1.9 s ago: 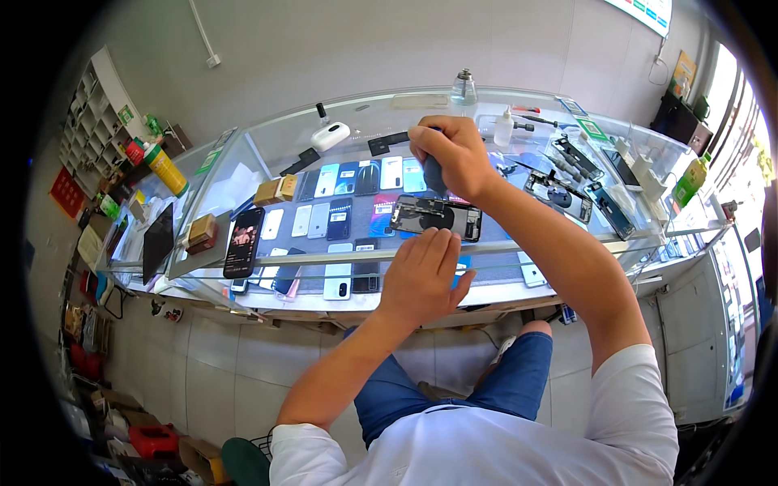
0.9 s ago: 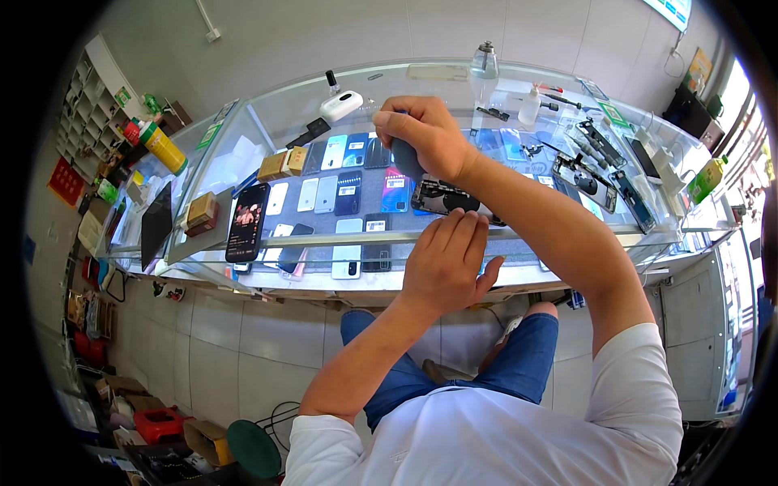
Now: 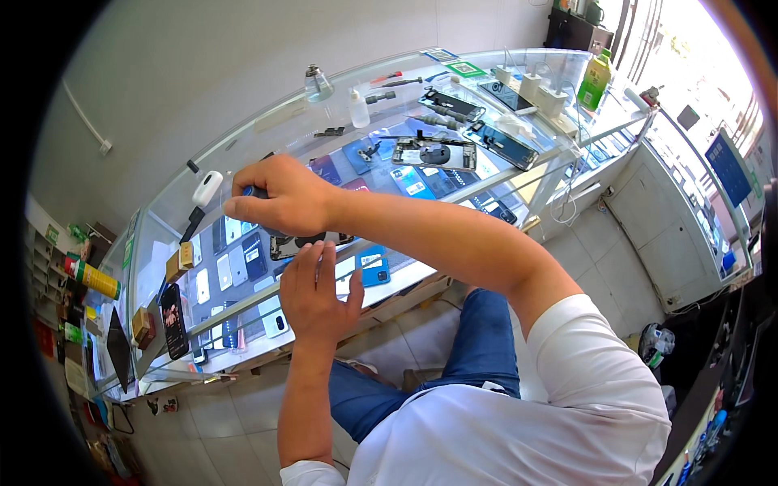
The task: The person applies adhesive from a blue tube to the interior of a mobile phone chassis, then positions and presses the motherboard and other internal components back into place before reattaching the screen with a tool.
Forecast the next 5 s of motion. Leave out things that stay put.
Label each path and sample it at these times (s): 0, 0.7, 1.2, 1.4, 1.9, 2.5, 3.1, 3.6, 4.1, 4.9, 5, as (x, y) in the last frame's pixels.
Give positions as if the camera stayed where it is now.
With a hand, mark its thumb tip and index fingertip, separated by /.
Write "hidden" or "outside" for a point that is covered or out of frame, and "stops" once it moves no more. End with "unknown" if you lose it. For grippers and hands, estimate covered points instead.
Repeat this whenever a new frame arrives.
gray rubber air blower: (254, 193) (543, 104) (505, 96) (501, 102) (499, 113) stops
left hand: (354, 272)/(331, 246) (349, 273)/(330, 243) (356, 271)/(335, 243) (358, 269)/(337, 241) (359, 269)/(336, 241) (359, 360)/(356, 358) (433, 389)/(429, 385) (419, 391)/(418, 383) (406, 372)/(405, 366) (415, 368)/(415, 368) (422, 371)/(421, 372)
right hand: (232, 209)/(252, 211) (555, 67)/(536, 76) (513, 71)/(507, 71) (513, 88)/(513, 85) (506, 112)/(507, 97) (471, 298)/(465, 296) (448, 388)/(445, 380) (427, 386)/(421, 382) (416, 364)/(413, 353) (439, 351)/(436, 349) (455, 360)/(453, 356)

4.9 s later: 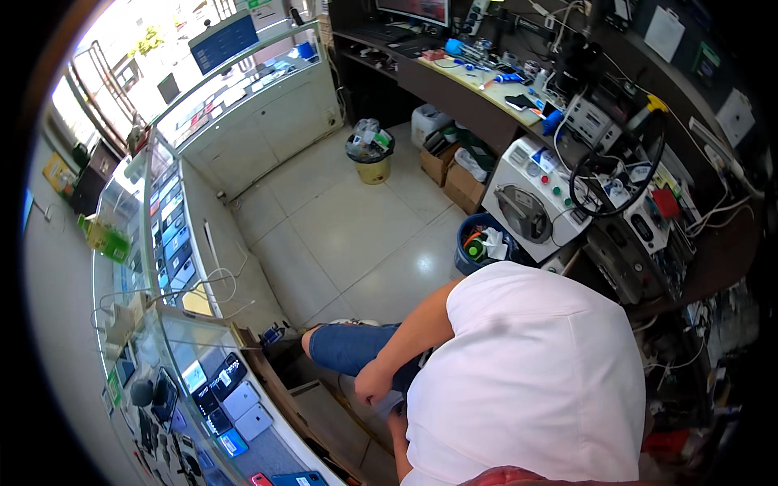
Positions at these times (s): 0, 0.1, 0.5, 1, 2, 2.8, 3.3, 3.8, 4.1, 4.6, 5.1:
blue adhesive tube: (508, 78) (508, 78) (508, 78) (491, 149) (376, 449) outside outside outside outside hidden hidden
small blue tube cap: hidden hidden hidden hidden (351, 440) hidden hidden outside outside outside (173, 464)
left hand: (403, 405)/(404, 403) (405, 399)/(406, 397) (385, 400)/(387, 399) (378, 407)/(378, 406) (402, 459)/(376, 467) outside outside unknown
right hand: (374, 405)/(373, 406) (380, 388)/(377, 389) (410, 192)/(403, 193) (500, 85)/(496, 78) (366, 454)/(349, 452) outside outside outside outside outside (166, 470)/(160, 455)

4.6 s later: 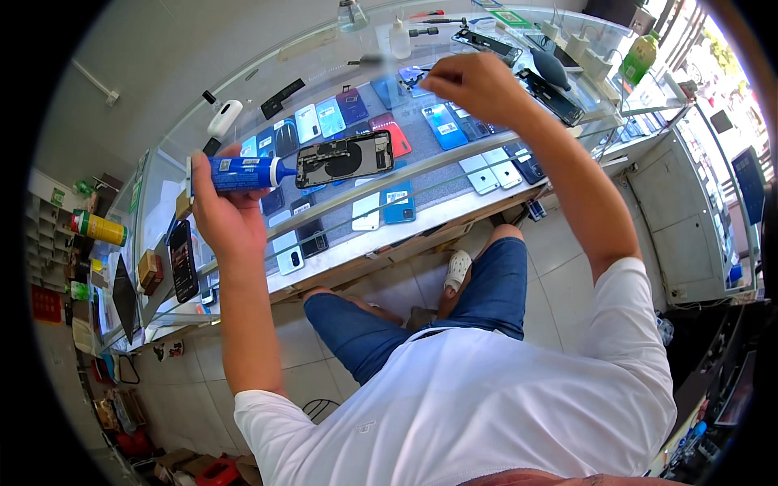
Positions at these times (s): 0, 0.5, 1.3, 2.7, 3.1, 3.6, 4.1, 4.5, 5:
blue adhesive tube: (241, 174) (283, 120) (348, 70) (363, 120) (357, 124) (361, 126) (367, 122) (366, 120) (377, 103)
small blue tube cap: (423, 81) (446, 62) hidden hidden hidden hidden hidden hidden hidden
left hand: (193, 158)/(217, 152) (262, 86)/(288, 100) (300, 157)/(315, 110) (309, 193)/(317, 144) stops
right hand: (425, 86)/(435, 85) (443, 51)/(455, 51) (335, 56)/(329, 69) (350, 95)/(356, 117) (344, 101)/(350, 120) (350, 107)/(356, 122) (356, 105)/(362, 113) (348, 98)/(353, 104) (366, 74)/(365, 94)

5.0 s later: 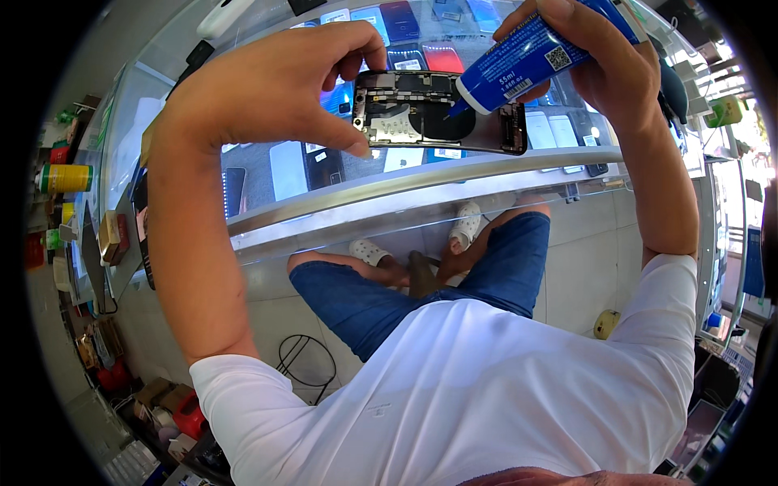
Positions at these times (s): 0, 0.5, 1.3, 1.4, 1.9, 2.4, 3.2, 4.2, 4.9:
blue adhesive tube: (537, 51) (536, 71) (545, 71) (545, 74) (549, 69) (544, 60) (540, 52) (547, 53) (551, 60)
right hand: (545, 1)/(511, 23) (531, 20)/(510, 45) (540, 22)/(524, 49) (538, 21)/(530, 50) (537, 13)/(528, 33) (543, 13)/(530, 32) (538, 5)/(530, 31) outside/(533, 32) (540, 9)/(541, 43)

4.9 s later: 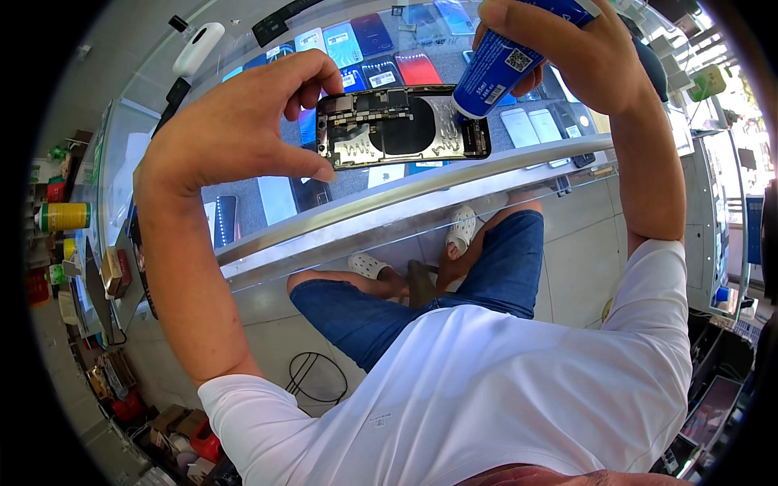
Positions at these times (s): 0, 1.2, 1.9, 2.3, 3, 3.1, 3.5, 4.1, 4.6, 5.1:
blue adhesive tube: (508, 60) outside (199, 11) (244, 3) (305, 20) stops
small blue tube cap: hidden hidden (540, 12) outside outside outside outside outside stops
left hand: (314, 180)/(334, 97) (348, 30)/outside outside outside (347, 25)/(323, 27) (351, 27)/(326, 28) (348, 27)/(329, 19) (345, 28)/(330, 21) (348, 28)/(330, 17) (343, 33)/(327, 21)
right hand: (488, 8)/(497, 43) outside outside (542, 8)/(543, 2) outside outside outside outside stops

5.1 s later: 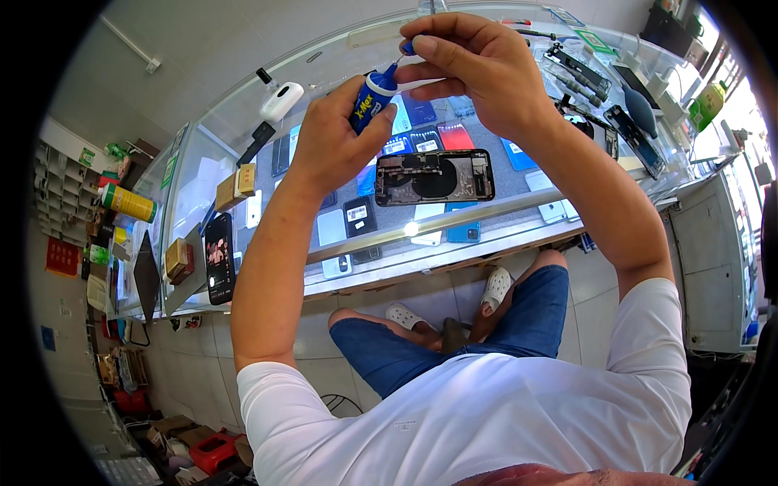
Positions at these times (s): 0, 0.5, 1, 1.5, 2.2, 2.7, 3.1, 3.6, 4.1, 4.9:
blue adhesive tube: (367, 103) (371, 105) (343, 119) (323, 131) (300, 164) (252, 135) (256, 148) (264, 170) stops
small blue tube cap: (407, 47) (411, 47) (412, 51) (413, 66) (415, 85) hidden hidden hidden hidden hidden
black L-shaped phone battery: (357, 86) (357, 86) (357, 86) (357, 86) (357, 86) (357, 86) (357, 86) (355, 84) (360, 93) (424, 74)
left hand: (393, 112)/(382, 101) (393, 112)/(381, 104) (394, 108)/(378, 107) (396, 114)/(378, 105) (411, 129)/(395, 111) (279, 134)/(264, 132) (327, 100)/(316, 80) (347, 102)/(341, 98) (340, 75)/(341, 88) (353, 68)/(366, 89)
right hand: (421, 42)/(403, 35) (418, 49)/(404, 42) (424, 50)/(409, 41) (425, 65)/(412, 54) (415, 79)/(447, 101) (430, 62)/(453, 79) (434, 56)/(456, 75) (427, 58)/(451, 75) (416, 82)/(414, 70) (445, 49)/(439, 15)

